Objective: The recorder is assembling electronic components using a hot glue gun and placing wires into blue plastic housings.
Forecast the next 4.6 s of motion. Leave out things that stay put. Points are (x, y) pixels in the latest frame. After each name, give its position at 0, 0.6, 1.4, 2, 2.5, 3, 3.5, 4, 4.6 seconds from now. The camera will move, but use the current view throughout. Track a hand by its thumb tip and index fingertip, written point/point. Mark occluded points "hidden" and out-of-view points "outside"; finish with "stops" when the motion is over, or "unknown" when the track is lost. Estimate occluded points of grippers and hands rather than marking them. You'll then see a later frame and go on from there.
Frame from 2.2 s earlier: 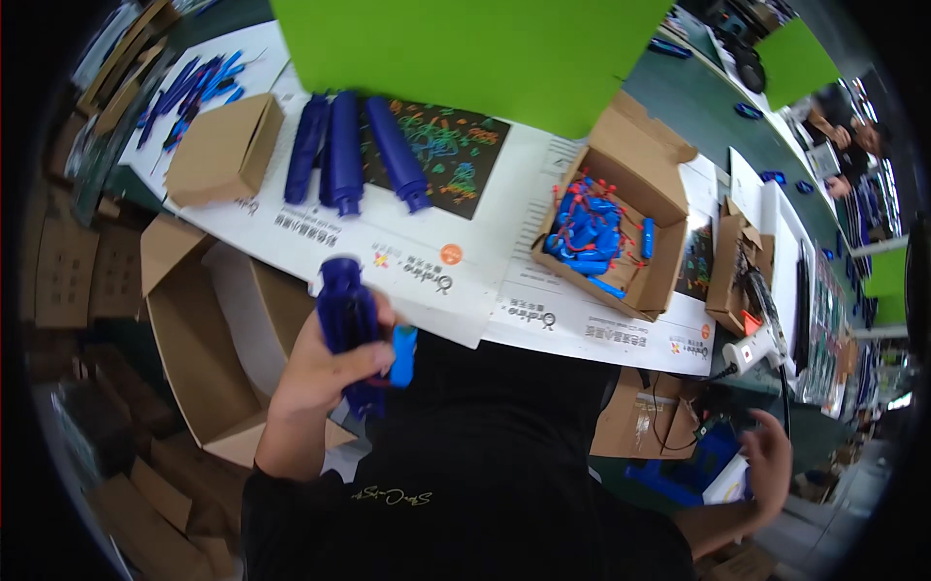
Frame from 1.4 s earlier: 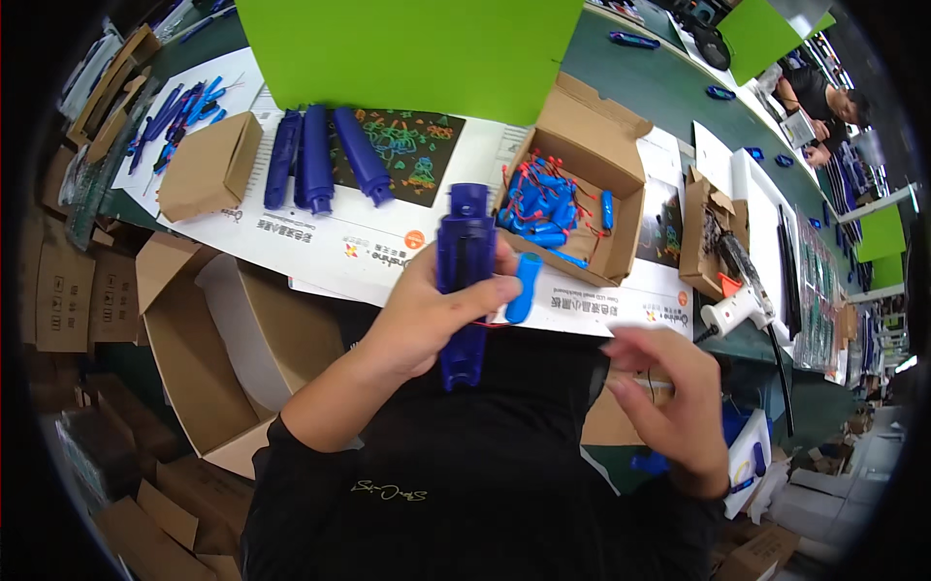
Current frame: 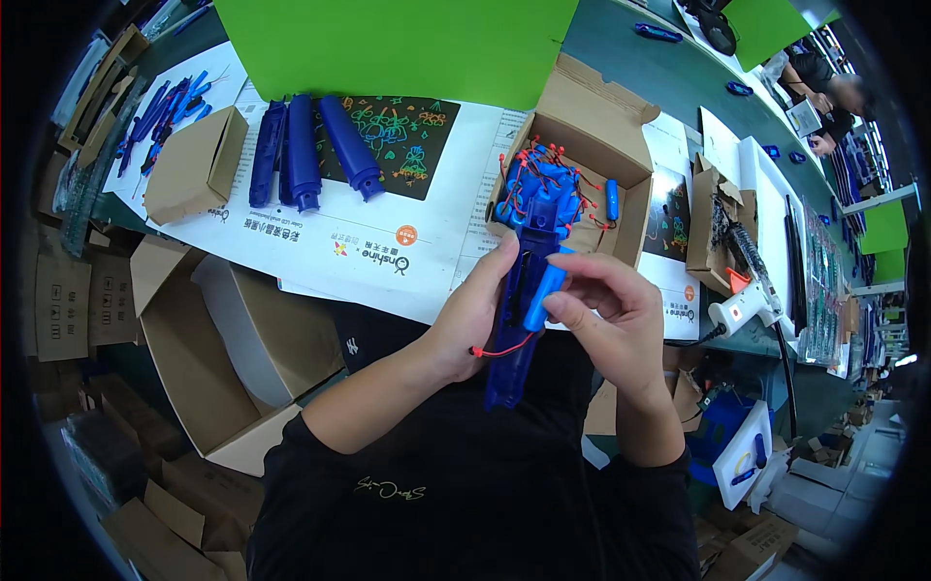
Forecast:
dark blue plastic housing: (524, 308) (528, 326) (538, 297) (740, 193) (631, 50) (649, 70) stops
blue battery with red wire: (545, 292) (526, 322) (536, 302) (752, 171) (632, 42) (647, 62) stops
left hand: (501, 235)/(557, 250) (504, 262)/(565, 280) (505, 242)/(562, 253) (457, 258)/(473, 241) (473, 272)/(472, 258) (476, 263)/(475, 255) (463, 296)/(469, 284) (529, 382)/(552, 339) (531, 424)/(529, 414)
right hand: (549, 307)/(552, 263) (532, 327)/(532, 283) (546, 312)/(531, 273) (737, 184)/(721, 172) (626, 50)/(634, 60) (819, 79)/(816, 91) (761, 451)/(764, 451) (665, 476)/(658, 483) (589, 441)/(575, 424)

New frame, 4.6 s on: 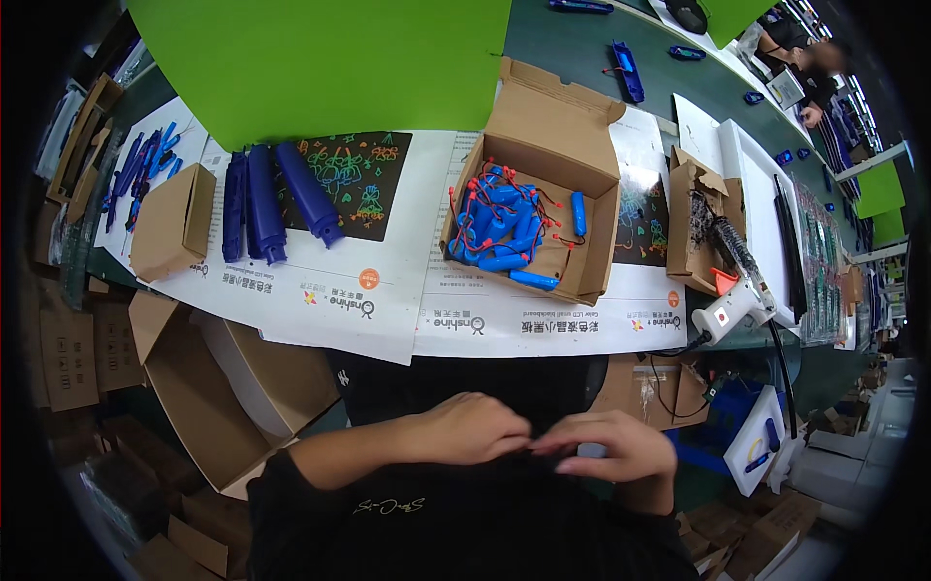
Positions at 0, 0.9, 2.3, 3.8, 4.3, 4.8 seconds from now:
dark blue plastic housing: (307, 192) (307, 192) (364, 278) (505, 254) (503, 256) (495, 252)
white hot glue gun: (748, 282) (748, 282) (783, 292) (701, 322) (694, 331) (687, 323)
left hand: (516, 447)/(514, 436) (344, 277)/(345, 261) (300, 296)/(334, 270) (450, 285)/(496, 257) (450, 285)/(491, 254) (443, 283)/(481, 252)
right hand: (571, 464)/(556, 447) (691, 434)/(670, 432) (755, 304)/(755, 285) (653, 386)/(648, 359) (645, 392)/(642, 362) (647, 384)/(644, 359)

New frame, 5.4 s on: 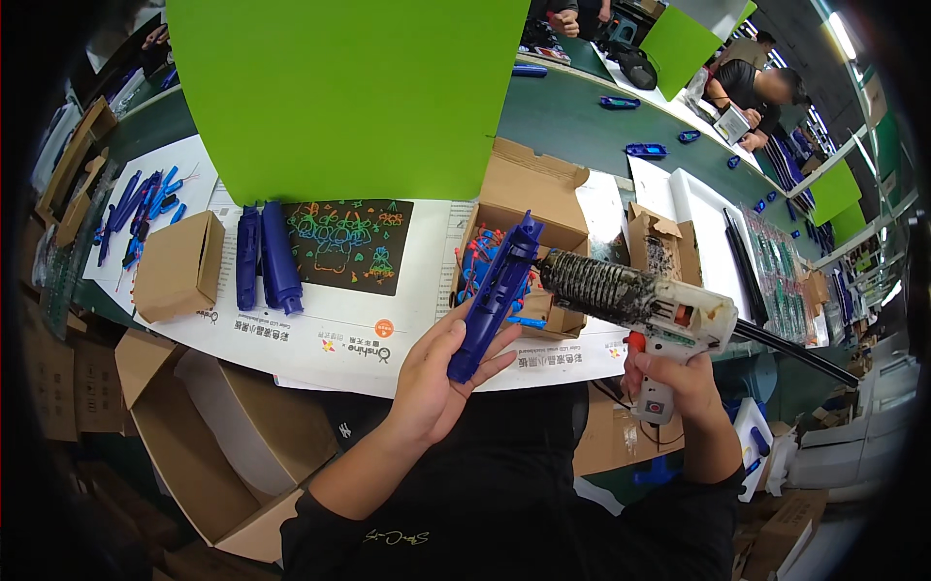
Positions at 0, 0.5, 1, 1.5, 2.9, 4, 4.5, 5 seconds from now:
dark blue plastic housing: (495, 299) (494, 304) (495, 304) (453, 287) (576, 361) (401, 287) (395, 265) (414, 265)
white hot glue gun: (662, 306) (653, 313) (655, 320) (711, 306) (702, 309) stops
left hand: (459, 321)/(483, 298) (458, 323)/(482, 301) (459, 331)/(482, 307) (408, 322)/(441, 296) (505, 379)/(534, 351) (347, 326)/(399, 300) (363, 298)/(392, 270) (378, 293)/(409, 270)
right hand: (641, 362)/(636, 347) (635, 362)/(629, 332) (642, 378)/(636, 347) (703, 360)/(698, 314) (566, 420)/(558, 396) (740, 440)/(738, 440) (565, 263)/(566, 251) (559, 247)/(552, 226)

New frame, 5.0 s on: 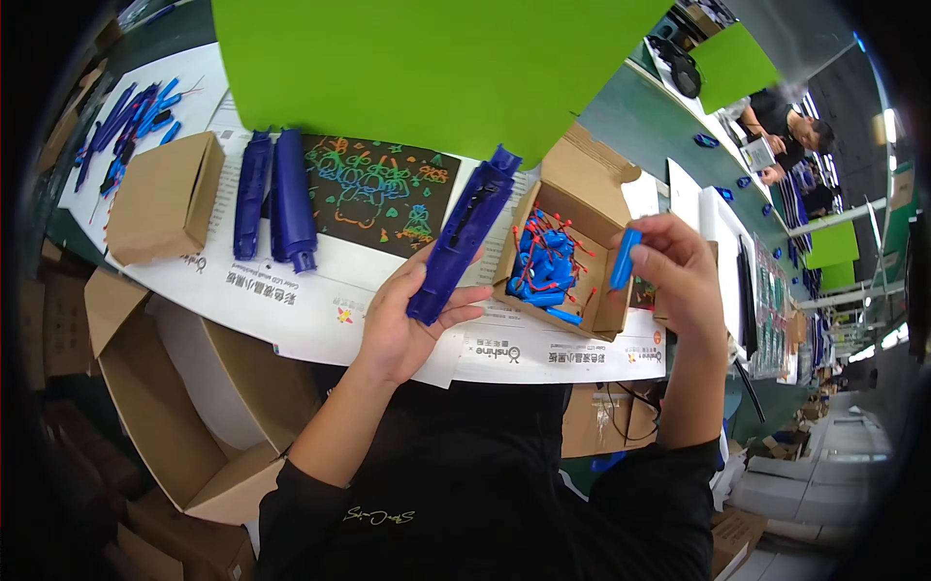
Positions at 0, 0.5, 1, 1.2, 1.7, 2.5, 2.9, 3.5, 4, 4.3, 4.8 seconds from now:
dark blue plastic housing: (464, 235) (475, 238) (475, 240) (479, 241) (469, 249) (555, 282) (564, 258) (620, 200) (658, 157) stops
blue battery with red wire: (624, 259) (504, 231) (487, 227) (484, 228) (474, 230) (549, 281) (565, 256) (622, 195) (661, 151) stops
left hand: (420, 262)/(453, 237) (430, 263)/(455, 237) (432, 265)/(456, 239) (432, 265)/(457, 240) (428, 271)/(455, 244) (491, 314)/(519, 286) (511, 284)/(537, 266) (494, 317)/(513, 318) (477, 303)/(500, 292) (638, 416)/(643, 374) (536, 457)/(525, 449)
right hand: (631, 255)/(626, 230) (523, 231)/(524, 207) (503, 230)/(505, 203) (507, 223)/(508, 199) (492, 230)/(486, 200) (565, 269)/(543, 266) (584, 245)/(557, 224) (618, 88)/(615, 95) (748, 164)/(737, 164) (624, 430)/(598, 399) (749, 441)/(739, 432)

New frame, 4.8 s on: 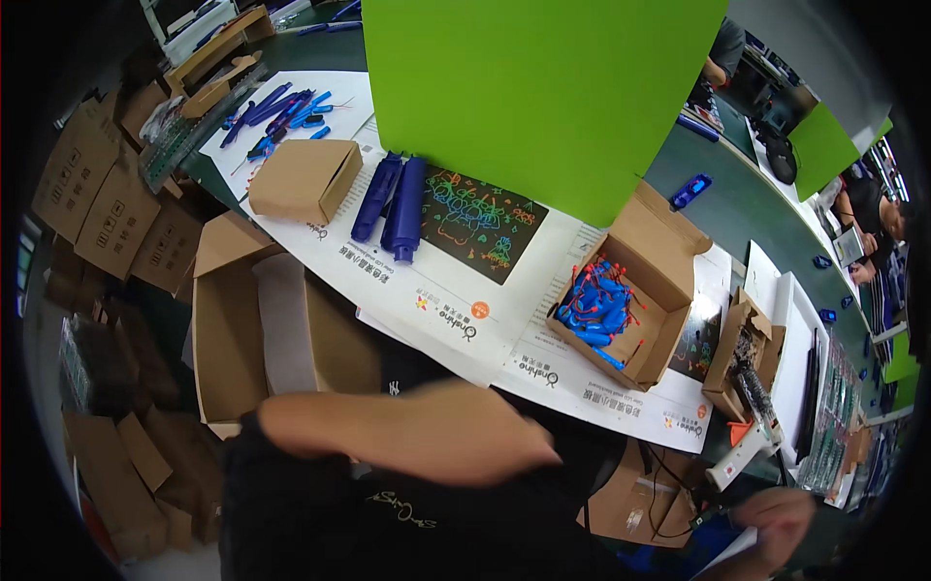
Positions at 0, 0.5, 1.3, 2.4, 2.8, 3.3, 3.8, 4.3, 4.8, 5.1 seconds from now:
dark blue plastic housing: (409, 209) (409, 210) (489, 255) (540, 302) (537, 305) (542, 306) (543, 304) (543, 308) stops
white hot glue gun: (758, 423) (761, 406) (803, 414) (765, 390) (650, 330) (628, 322) (639, 318) (644, 330) (650, 304) (647, 306)
left hand: (529, 451)/(525, 447) (429, 177)/(411, 146) (486, 292)/(477, 256) (515, 296)/(541, 290) (516, 296)/(542, 312) (519, 296)/(551, 299) stops
right hand: (760, 528)/(754, 517) (773, 426)/(760, 452) (778, 446)/(777, 443) (735, 466)/(748, 413) (649, 418)/(644, 378) (626, 412)/(623, 382) (633, 404)/(634, 376) (637, 413)/(639, 383) (642, 386)/(641, 354) (650, 385)/(649, 342)

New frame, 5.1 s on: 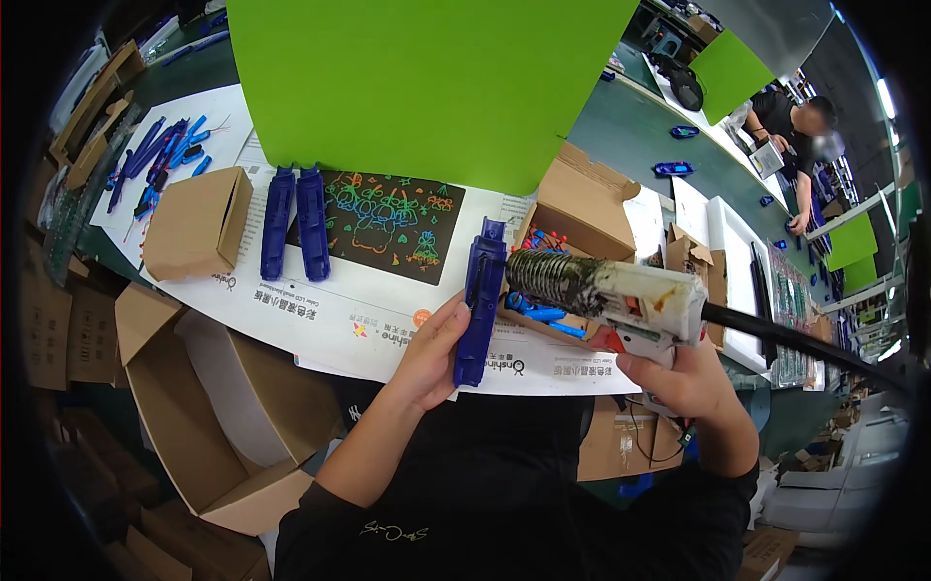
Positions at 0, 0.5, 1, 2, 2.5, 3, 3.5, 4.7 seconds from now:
dark blue plastic housing: (480, 302) (442, 298) (446, 301) (460, 301) (513, 306) (530, 321) (549, 328) (573, 296)
blue battery with red wire: (567, 330) (567, 330) (567, 330) (614, 316) (558, 339) (578, 348) (559, 322) (568, 298)
white hot glue gun: (623, 295) (767, 289) (715, 316) stops
left hand: (463, 299)/(490, 289) (415, 305)/(455, 295) (423, 313)/(458, 299) (439, 303)/(471, 287) (542, 326)/(531, 305) (529, 318)/(547, 322) (525, 321)/(550, 306) (561, 330)/(563, 301)
right hand: (630, 360)/(617, 317) (773, 331)/(750, 312) (731, 338)/(714, 355) (635, 325)/(627, 315) (571, 364)/(561, 306) (582, 347)/(576, 319) (561, 326)/(567, 294) (579, 303)/(560, 286)

